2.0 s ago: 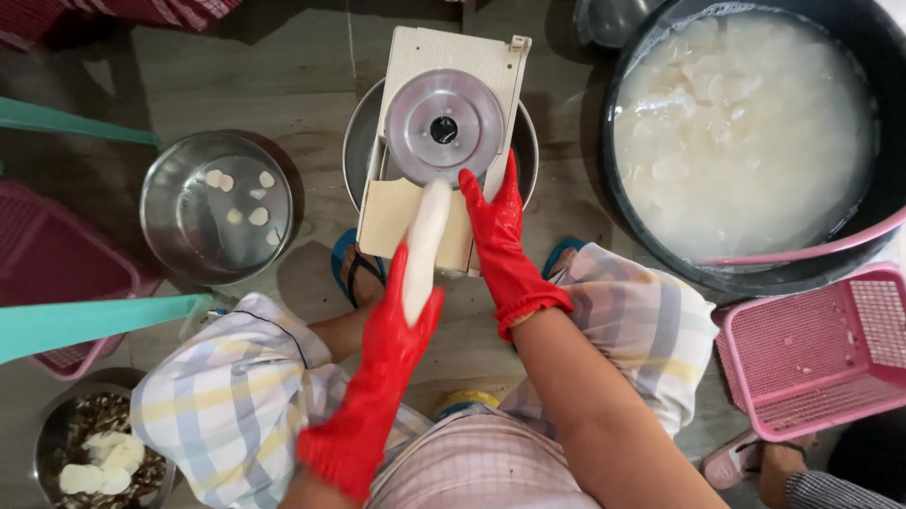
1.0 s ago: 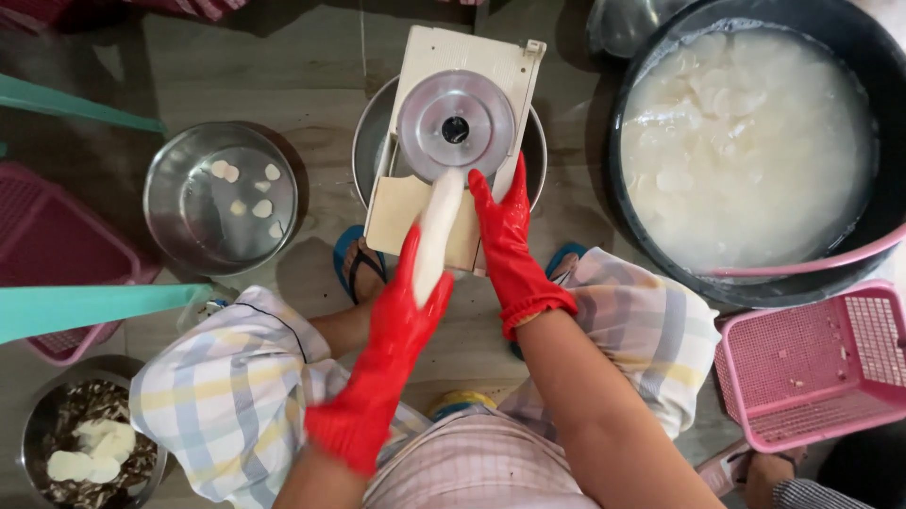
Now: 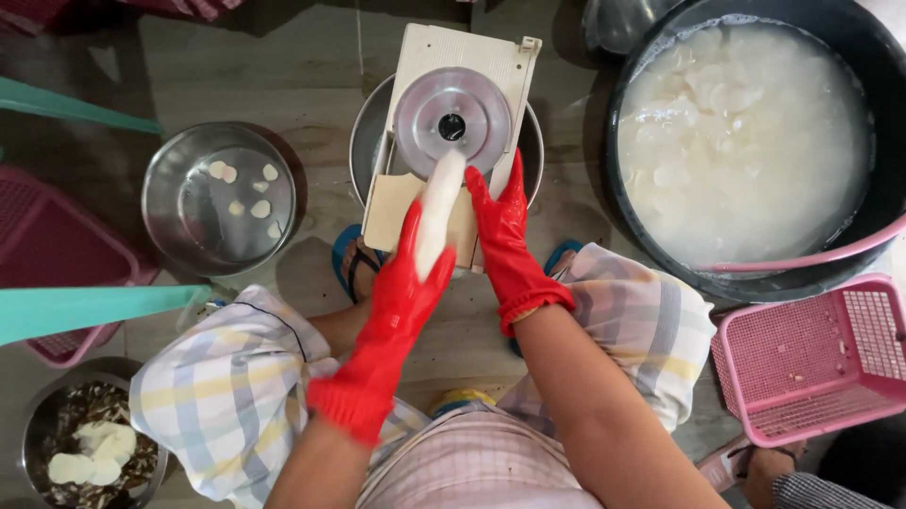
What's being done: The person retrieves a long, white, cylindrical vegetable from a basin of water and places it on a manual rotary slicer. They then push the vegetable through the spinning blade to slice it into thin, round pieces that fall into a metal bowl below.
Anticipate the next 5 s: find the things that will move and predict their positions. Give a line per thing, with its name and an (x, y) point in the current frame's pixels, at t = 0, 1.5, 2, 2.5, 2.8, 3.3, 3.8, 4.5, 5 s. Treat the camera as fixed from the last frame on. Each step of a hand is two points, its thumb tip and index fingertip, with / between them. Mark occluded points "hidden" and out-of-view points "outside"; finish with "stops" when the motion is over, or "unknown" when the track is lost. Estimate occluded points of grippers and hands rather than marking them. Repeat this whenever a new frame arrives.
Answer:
long white peeled vegetable: (437, 212) (444, 203) (433, 229) (438, 211) (437, 213) (432, 221) (433, 226) (444, 189) (443, 192)
left hand: (441, 259)/(458, 224) (459, 242)/(419, 192) (392, 248)/(433, 229) (403, 227)/(437, 202) (412, 231)/(440, 203) (414, 247)/(431, 211) (422, 263)/(424, 220) (448, 229)/(427, 182) (460, 240)/(422, 193)

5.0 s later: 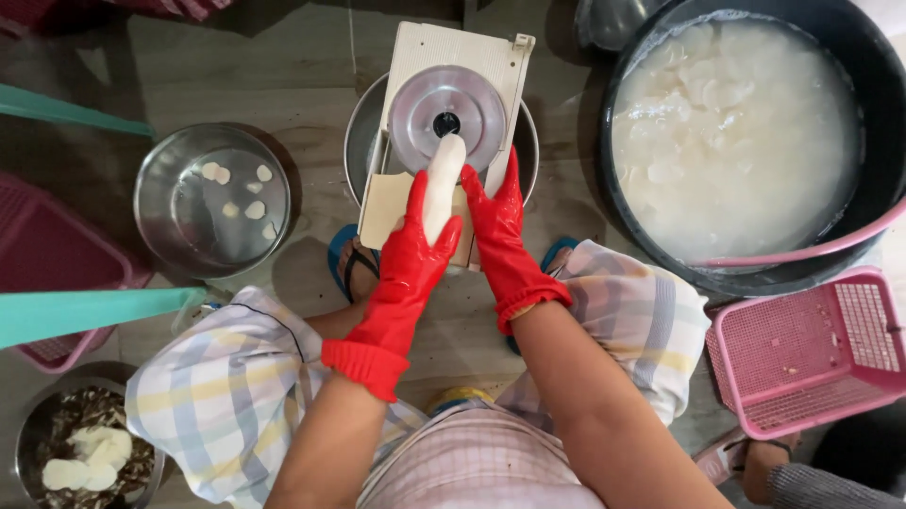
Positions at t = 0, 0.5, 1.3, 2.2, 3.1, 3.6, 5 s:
long white peeled vegetable: (442, 188) (444, 191) (424, 247) (432, 210) (446, 183) (445, 181) (426, 234)
left hand: (459, 236)/(420, 190) (474, 217)/(429, 172) (455, 265)/(411, 219) (458, 233)/(412, 186) (471, 212)/(431, 176) (466, 212)/(426, 172) (458, 236)/(414, 188)

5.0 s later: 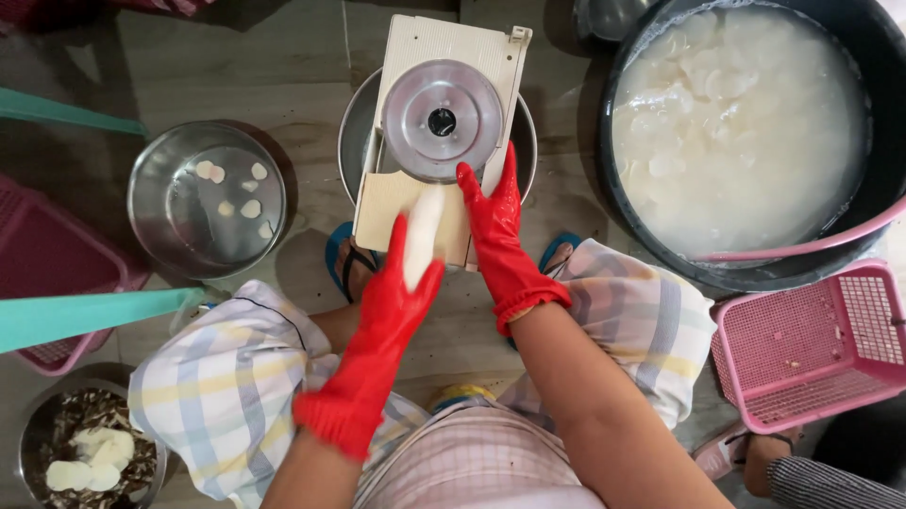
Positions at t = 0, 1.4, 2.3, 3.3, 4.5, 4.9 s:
long white peeled vegetable: (422, 238) (413, 216) (388, 221) (390, 223) (421, 186) (414, 232)
left hand: (454, 239)/(408, 191) (410, 197)/(422, 197) (423, 260)/(420, 260) (433, 245)/(429, 253) (436, 220)/(408, 173) (428, 271)/(401, 219)
right hand: (460, 162)/(512, 144) (456, 167)/(511, 149) (424, 239)/(487, 201) (429, 235)/(488, 196) (441, 229)/(451, 184) (438, 227)/(451, 184)

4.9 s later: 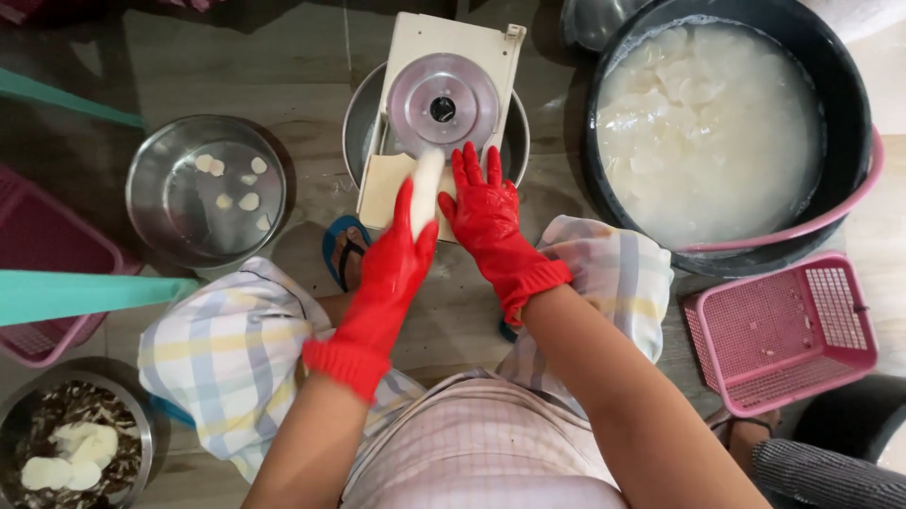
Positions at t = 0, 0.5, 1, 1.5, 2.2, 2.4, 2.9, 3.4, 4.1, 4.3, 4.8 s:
long white peeled vegetable: (425, 194) (425, 198) (423, 208) (423, 214) (436, 169) (439, 164) (439, 159) (439, 151) (435, 173) (423, 204) (423, 209)
left hand: (438, 230)/(412, 183) (444, 184)/(417, 144) (450, 193)/(421, 149) (449, 190)/(422, 151) (453, 184)/(426, 143) (456, 186)/(428, 142) (457, 188)/(427, 145) (452, 179)/(425, 138) (457, 192)/(426, 150) (452, 190)/(423, 149) (450, 202)/(420, 165)

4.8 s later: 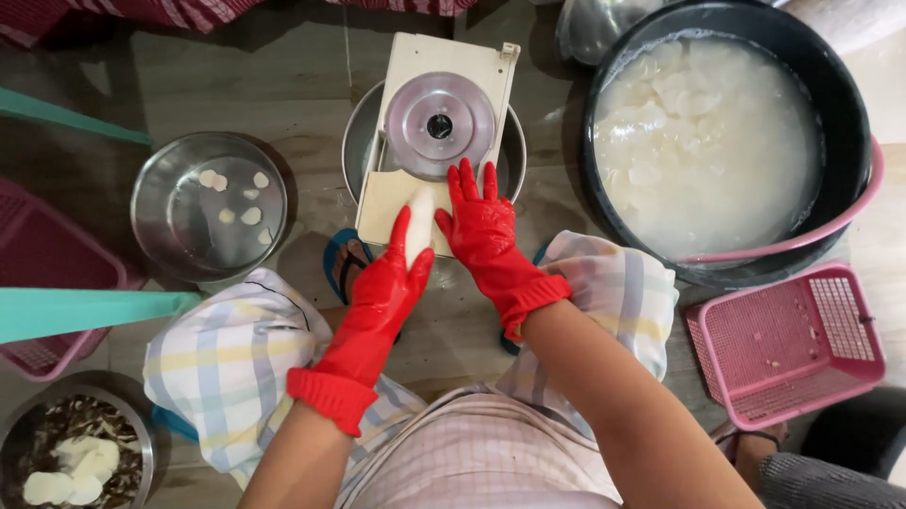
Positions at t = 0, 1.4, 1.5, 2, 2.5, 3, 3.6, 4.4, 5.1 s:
long white peeled vegetable: (419, 226) (437, 168) (435, 176) (439, 165) (436, 167) (433, 183) (439, 167) (427, 207) (427, 199)
left hand: (446, 220)/(416, 183) (450, 193)/(425, 153) (449, 202)/(425, 159) (453, 190)/(429, 151) (449, 191)/(425, 152) (447, 206)/(423, 165) (450, 187)/(428, 150) (448, 218)/(422, 176) (446, 206)/(424, 166)

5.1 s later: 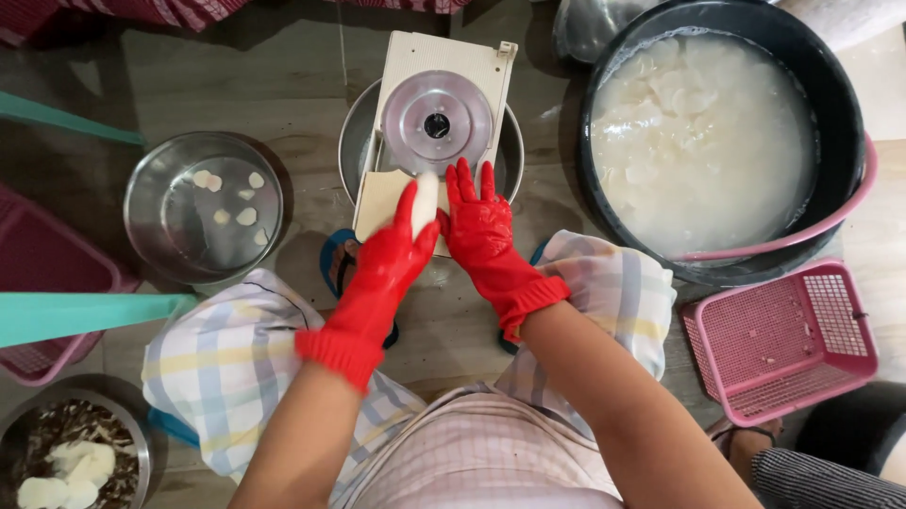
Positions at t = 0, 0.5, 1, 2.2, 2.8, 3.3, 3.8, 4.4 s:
long white peeled vegetable: (425, 204) (420, 215) (418, 224) (430, 190) (434, 171) (430, 185) (429, 196) (433, 179)

